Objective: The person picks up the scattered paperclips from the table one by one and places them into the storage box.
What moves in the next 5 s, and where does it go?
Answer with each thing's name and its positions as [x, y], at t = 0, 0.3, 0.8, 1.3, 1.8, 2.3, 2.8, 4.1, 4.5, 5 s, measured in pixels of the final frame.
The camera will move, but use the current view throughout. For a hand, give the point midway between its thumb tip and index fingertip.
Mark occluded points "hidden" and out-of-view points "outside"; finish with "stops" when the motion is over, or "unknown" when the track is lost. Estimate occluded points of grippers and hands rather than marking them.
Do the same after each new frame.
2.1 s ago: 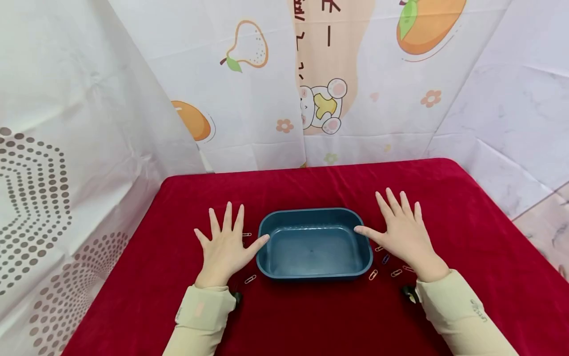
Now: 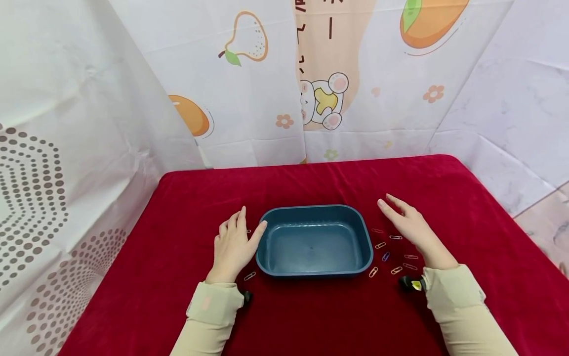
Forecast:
red paperclip: [378, 230] [378, 230] [378, 230] [378, 230] [378, 230] [378, 230] [376, 231] [378, 230] [375, 223] [371, 213]
left hand: [251, 217] [252, 219] [255, 226] [256, 232] stops

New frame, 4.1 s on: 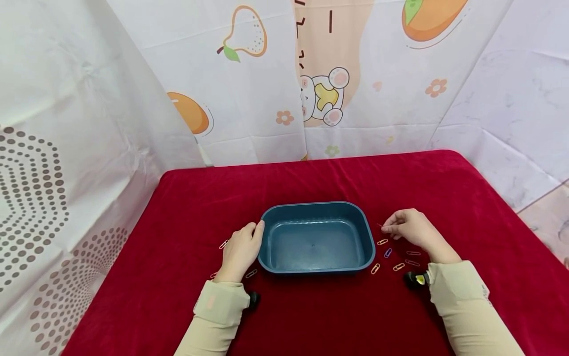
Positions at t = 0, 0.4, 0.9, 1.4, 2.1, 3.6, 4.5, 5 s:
red paperclip: [380, 226] [377, 220] [372, 210] [360, 204] [329, 198] [297, 214] [295, 224] [295, 224]
right hand: [384, 233] [381, 225] [376, 212] [366, 205] [333, 200] [298, 214] stops

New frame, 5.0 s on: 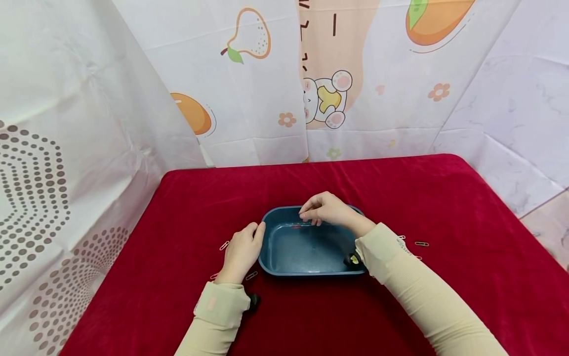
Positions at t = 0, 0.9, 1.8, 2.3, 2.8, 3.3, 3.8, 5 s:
right hand: [299, 216] [313, 200] [351, 196] [365, 205] [378, 210] [390, 215] [394, 221] [398, 238]

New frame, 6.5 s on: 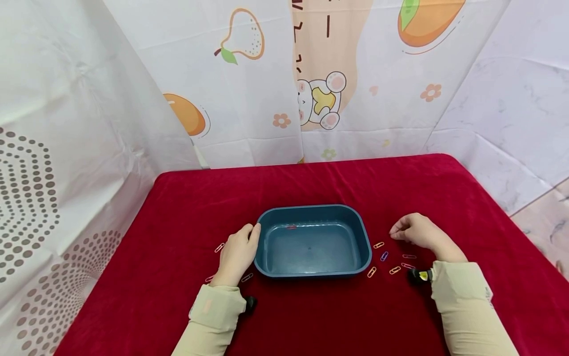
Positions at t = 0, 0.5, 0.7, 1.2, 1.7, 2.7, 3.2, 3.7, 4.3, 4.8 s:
white paperclip: [394, 237] [395, 231] [393, 227] [387, 222] [377, 220] [361, 221] [356, 211] [343, 201] [323, 197] [314, 199]
right hand: [394, 239] [388, 228] [387, 221] [381, 211] [372, 210] [355, 210] [349, 201] [334, 193] [313, 190] [304, 192]

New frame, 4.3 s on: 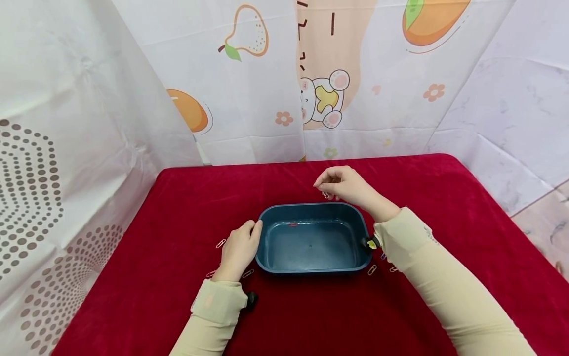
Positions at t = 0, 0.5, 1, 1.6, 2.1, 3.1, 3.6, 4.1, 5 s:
white paperclip: [325, 195] [316, 197] [310, 204] [307, 211] [305, 216] [308, 228] [307, 237] stops
right hand: [315, 187] [306, 190] [300, 197] [297, 206] [295, 211] [294, 214] [295, 210] [301, 198] [335, 194]

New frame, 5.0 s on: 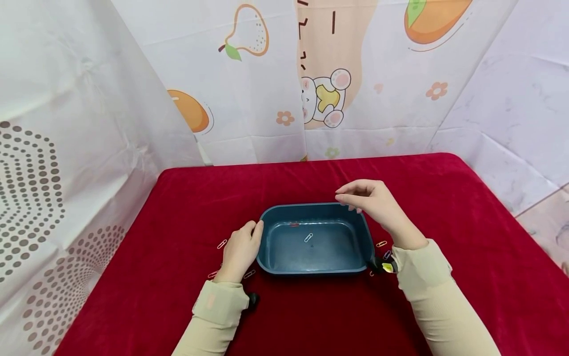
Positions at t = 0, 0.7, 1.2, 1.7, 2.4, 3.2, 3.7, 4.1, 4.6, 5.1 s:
right hand: [337, 195] [354, 204] [366, 202] [387, 206] [411, 209] [416, 231] [418, 243] [418, 246] [420, 248] [414, 241]

